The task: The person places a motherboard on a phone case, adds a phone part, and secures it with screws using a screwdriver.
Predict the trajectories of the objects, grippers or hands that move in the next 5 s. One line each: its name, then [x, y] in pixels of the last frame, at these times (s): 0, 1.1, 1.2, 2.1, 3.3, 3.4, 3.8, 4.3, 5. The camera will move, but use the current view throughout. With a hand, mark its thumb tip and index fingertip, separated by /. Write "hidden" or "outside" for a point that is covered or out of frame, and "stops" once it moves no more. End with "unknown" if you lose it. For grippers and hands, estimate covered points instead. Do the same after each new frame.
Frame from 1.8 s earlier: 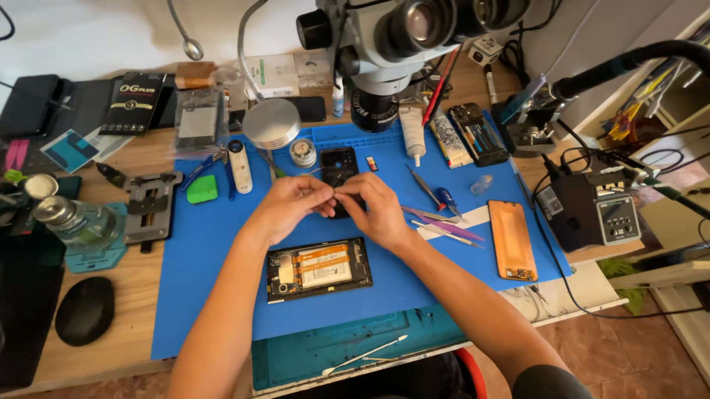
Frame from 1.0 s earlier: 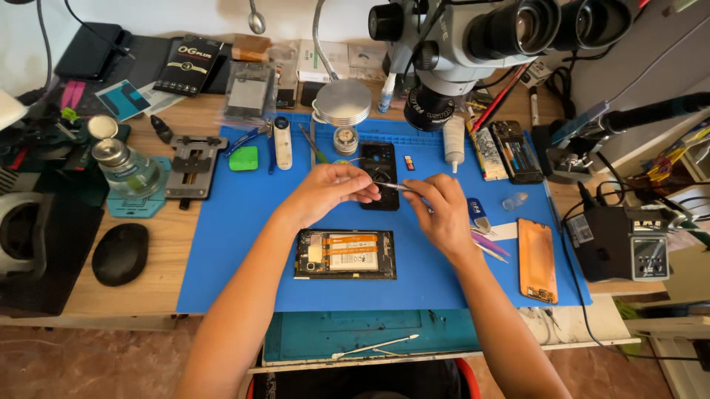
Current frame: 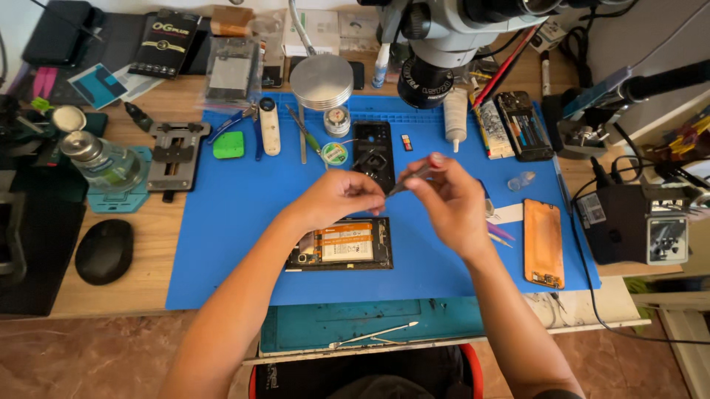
red-capped precision screwdriver: [412, 180] [387, 194] [390, 199] [391, 201] [388, 199] [389, 202] stops
left hand: [382, 203]/[387, 201] [377, 233]/[379, 216] [376, 235]/[376, 209] [375, 236]/[369, 199] [377, 237]/[368, 203] [379, 237]/[373, 212] [379, 235]/[372, 220] [378, 236]/[373, 221] [382, 267]/[377, 221]
right hand: [410, 181]/[420, 167] [391, 200]/[385, 173] [391, 199]/[397, 178] [384, 208]/[397, 188] [382, 209]/[391, 179] [381, 212]/[393, 188] [387, 211]/[399, 185] [390, 211]/[405, 185] [389, 211]/[401, 178]

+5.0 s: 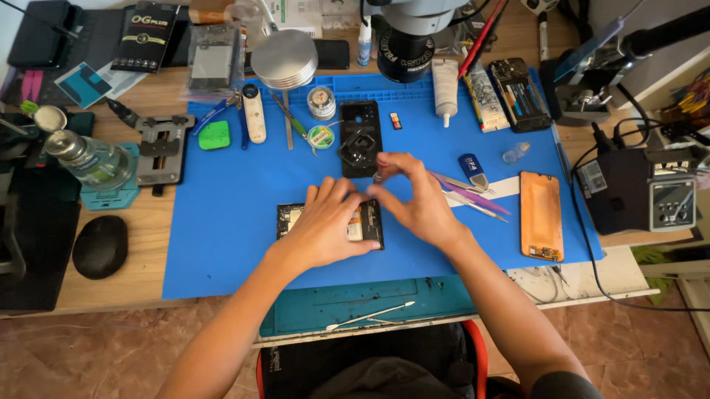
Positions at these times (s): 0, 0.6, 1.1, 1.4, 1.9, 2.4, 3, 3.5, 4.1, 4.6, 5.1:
red-capped precision screwdriver: [377, 180] [384, 169] [408, 157] [416, 156] [399, 164] [394, 123] [391, 141] [397, 136] [417, 142] [432, 148] [432, 148]
small black phone speaker module: [374, 224] [374, 224] [371, 220] [349, 200] [366, 202] [367, 152] [365, 154] [371, 153] [371, 167] [416, 207] [418, 207]
left hand: [372, 249]/[365, 202] [374, 244]/[366, 201] [371, 244]/[365, 197] [352, 229]/[347, 175] [365, 228]/[365, 177] [371, 179]/[366, 122] [357, 149]/[355, 151] [362, 149]/[358, 154] [371, 164]/[366, 156] [358, 218]/[365, 223] [358, 224]/[364, 224]
right hand: [373, 191]/[382, 156] [383, 183]/[397, 140] [402, 169]/[438, 126] [422, 170]/[430, 120] [369, 176]/[369, 177] [379, 133]/[377, 143] [375, 153]/[368, 148] [385, 142]/[379, 143] [391, 149]/[393, 130] [411, 191]/[409, 177] [417, 216]/[417, 189]

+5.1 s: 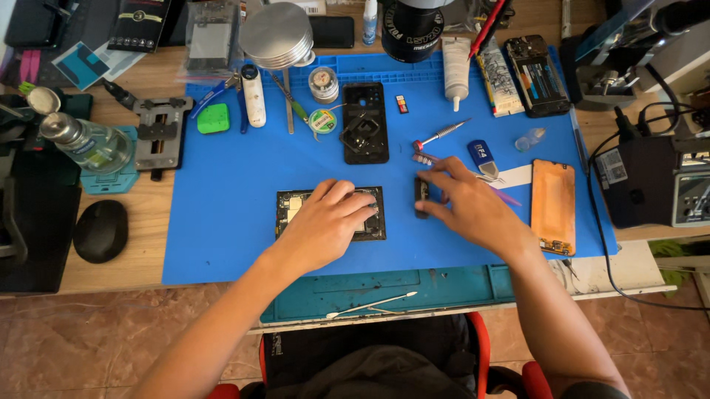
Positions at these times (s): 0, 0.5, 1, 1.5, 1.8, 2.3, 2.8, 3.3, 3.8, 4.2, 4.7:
small black phone speaker module: [422, 197] [421, 203] [422, 201] [421, 202] [421, 203] [402, 204] [373, 215] stops
left hand: [359, 214]/[365, 214] [333, 196]/[350, 197] [346, 206]/[351, 212] [348, 217]/[358, 214] [344, 222]/[357, 212] [338, 226]/[362, 211] [336, 229]/[356, 214] [339, 224]/[356, 214] [356, 222]/[356, 216] [368, 230]/[362, 218] [375, 232]/[360, 217]
right hand: [420, 206]/[421, 178] [417, 219]/[415, 185] [418, 221]/[417, 187] [418, 221]/[415, 187] [418, 221]/[414, 187] [398, 224]/[392, 187] [367, 234]/[364, 204] [372, 232]/[370, 214] [372, 250]/[373, 238] [385, 188]/[388, 192] [375, 195]/[375, 190]

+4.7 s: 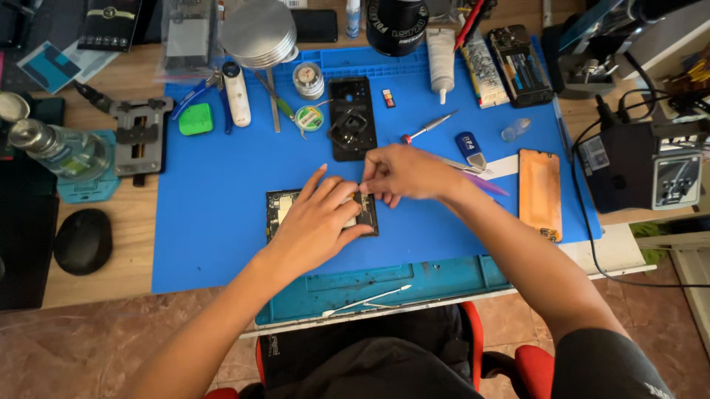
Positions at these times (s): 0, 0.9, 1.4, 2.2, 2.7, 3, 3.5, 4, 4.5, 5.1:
red-capped precision screwdriver: [428, 126] [385, 124] [384, 125] [398, 116] [401, 117] [399, 118] [394, 123] [402, 127] [400, 158] [379, 172]
left hand: [369, 228]/[353, 214] [373, 217]/[357, 211] [342, 163]/[345, 151] [357, 148]/[357, 140] [355, 145]/[357, 139] [354, 147]/[356, 143] [354, 152]/[353, 150] [363, 168]/[362, 144] [370, 220]/[357, 208] [370, 222]/[354, 208]
right hand: [366, 191]/[366, 185] [389, 125]/[410, 89] [384, 125]/[403, 102] [410, 111]/[432, 89] [413, 109]/[435, 89] [407, 114]/[429, 90] [398, 124]/[420, 99] [395, 140]/[425, 98] [394, 174]/[419, 131] [376, 187]/[384, 147]

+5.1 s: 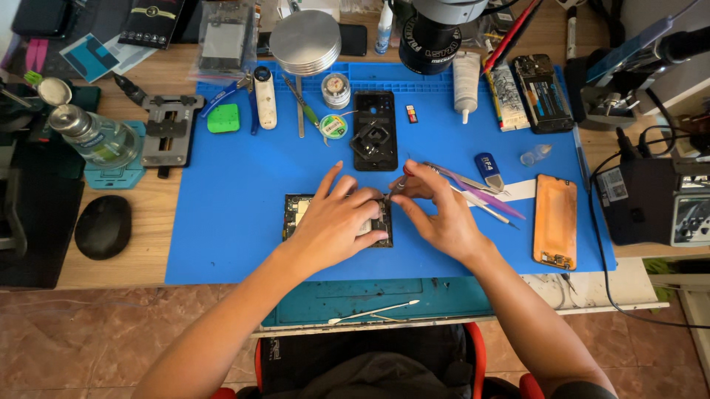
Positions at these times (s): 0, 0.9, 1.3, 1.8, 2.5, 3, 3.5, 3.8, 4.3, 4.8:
red-capped precision screwdriver: [399, 185] [395, 189] [394, 188] [401, 189] [400, 188] [399, 189] [393, 188] [426, 145] [395, 139] [420, 129]
left hand: [386, 233]/[371, 218] [386, 233]/[372, 219] [387, 235]/[371, 218] [386, 232]/[372, 220] [385, 233]/[372, 217] [386, 235]/[371, 218] [385, 233]/[369, 219] [387, 234]/[371, 219] [377, 215]/[369, 216] [377, 161]/[379, 158]
right hand: [396, 199]/[408, 160] [398, 195]/[400, 170] [384, 201]/[393, 165] [390, 195]/[406, 168] [387, 198]/[401, 171] [389, 199]/[402, 172] [396, 205]/[403, 171] [418, 161]/[448, 119] [394, 150]/[406, 118] [421, 137]/[456, 101]

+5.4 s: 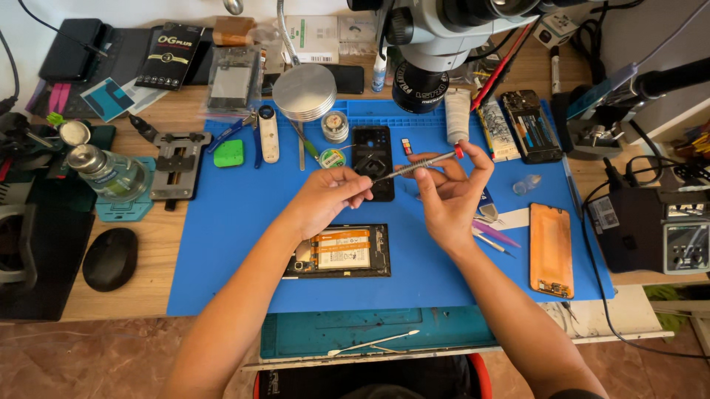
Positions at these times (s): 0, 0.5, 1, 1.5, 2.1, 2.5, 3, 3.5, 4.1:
red-capped precision screwdriver: [422, 165] [436, 169] [442, 188] [417, 221] [395, 224] [393, 233] [386, 236] stops
left hand: [366, 184]/[367, 189] [371, 169]/[375, 176] [376, 184]/[376, 192] [380, 256]/[382, 230] [381, 263]/[373, 248] stops
right hand: [420, 171]/[464, 142] [433, 177]/[489, 163] [437, 193]/[499, 187] [416, 228]/[442, 193] [396, 235]/[403, 200] [389, 240]/[393, 215] [391, 242]/[387, 215] [387, 245]/[382, 215] [382, 244]/[385, 219]

